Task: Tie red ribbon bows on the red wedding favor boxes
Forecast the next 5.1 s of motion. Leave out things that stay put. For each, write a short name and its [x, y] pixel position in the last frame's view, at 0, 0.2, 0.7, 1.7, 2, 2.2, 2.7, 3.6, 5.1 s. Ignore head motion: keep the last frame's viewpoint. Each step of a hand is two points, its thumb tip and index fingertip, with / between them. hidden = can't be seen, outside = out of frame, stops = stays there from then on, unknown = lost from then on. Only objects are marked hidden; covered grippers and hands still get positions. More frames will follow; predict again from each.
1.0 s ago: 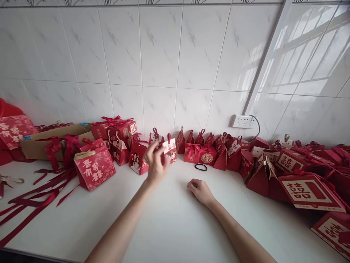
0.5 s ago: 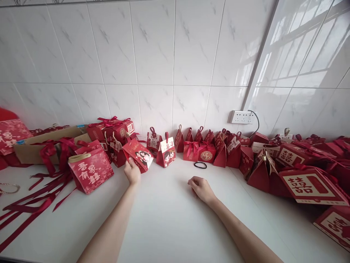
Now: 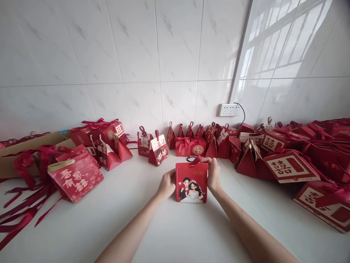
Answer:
red favor box with cartoon bride and groom: [191, 183] [191, 181] [183, 195] stops
left hand: [178, 181]/[185, 176] [179, 178]/[185, 173] [181, 173]/[183, 166] [178, 178]/[188, 167] [180, 177]/[188, 166] [181, 176]/[187, 166] stops
right hand: [212, 158]/[201, 165] [199, 160]/[198, 166] [186, 173]/[196, 182] [192, 176]/[187, 178] [191, 178]/[189, 179] [189, 177]/[189, 174] [188, 176]/[189, 177] stops

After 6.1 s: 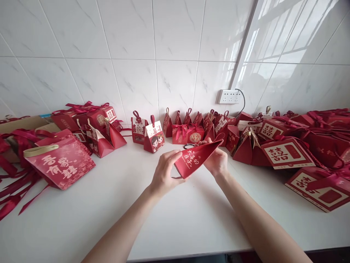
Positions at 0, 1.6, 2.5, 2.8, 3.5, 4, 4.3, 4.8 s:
red favor box with cartoon bride and groom: [194, 159] [188, 157] [194, 168] [193, 183] [191, 184] [180, 175] stops
left hand: [189, 174]/[182, 154] [171, 147]/[177, 149] [181, 169]/[185, 177] [182, 191]/[183, 186] [175, 182]/[179, 181] [161, 149]/[169, 148] [177, 159]/[178, 160] [177, 160]/[184, 154]

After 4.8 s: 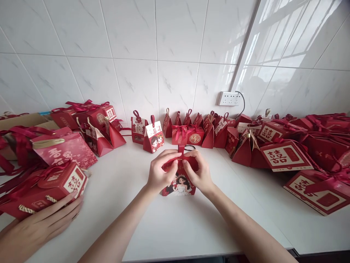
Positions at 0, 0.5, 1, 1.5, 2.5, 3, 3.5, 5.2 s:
red favor box with cartoon bride and groom: [179, 178] [179, 178] [179, 178] [179, 177] [192, 164] [206, 174] [196, 167] hidden
left hand: [177, 160]/[183, 155] [177, 158]/[183, 154] [177, 158]/[183, 154] [172, 162]/[182, 152] [187, 173]/[188, 156] [203, 193]/[198, 180] [189, 176]/[179, 154] unknown
right hand: [185, 160]/[184, 160] [185, 158]/[185, 160] [187, 158]/[186, 159] [188, 161]/[185, 159] [210, 144]/[206, 147] unknown

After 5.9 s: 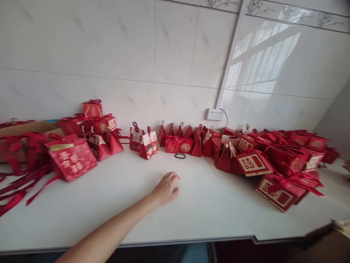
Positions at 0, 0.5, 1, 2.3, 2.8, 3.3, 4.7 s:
red floral favor box with gold handle: [74, 159] [74, 159] [74, 159] [170, 173] [174, 179] [172, 179] [168, 183]
left hand: [176, 188]/[182, 181] [170, 184]/[173, 174] [105, 159]/[93, 149] [167, 163]/[166, 161] [169, 166]/[166, 163] [171, 162]/[177, 163] [166, 164]/[174, 158]

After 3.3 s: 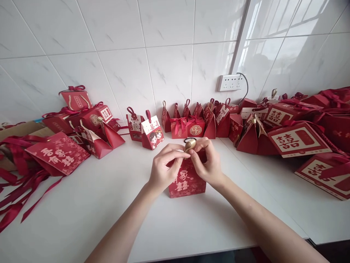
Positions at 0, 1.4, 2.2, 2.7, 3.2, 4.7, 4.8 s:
left hand: [182, 155]/[191, 156] [176, 159]/[185, 149] [176, 157]/[182, 148] stops
right hand: [191, 152]/[195, 154] [186, 160]/[179, 157] [183, 156]/[182, 160] stops

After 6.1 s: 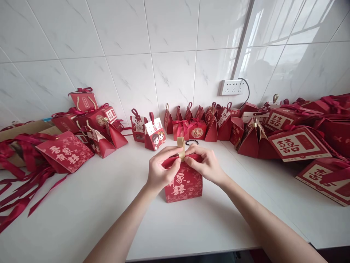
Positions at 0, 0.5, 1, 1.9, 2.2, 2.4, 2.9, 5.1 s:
red floral favor box with gold handle: [183, 180] [183, 181] [183, 180] [191, 152] [193, 153] [184, 158] [184, 158] [193, 153]
left hand: [179, 159]/[185, 149] [178, 160]/[186, 150] [176, 158]/[182, 149] [183, 164]/[177, 145] [184, 166]/[174, 145] [163, 143]/[170, 144] [160, 141]/[170, 144] [181, 157]/[180, 159]
right hand: [185, 158]/[182, 161] [186, 159]/[182, 161] [189, 159]/[184, 150] [214, 140]/[209, 138] [212, 140]/[207, 139] [201, 143]/[199, 152] [203, 142]/[201, 157] [200, 146]/[201, 149]

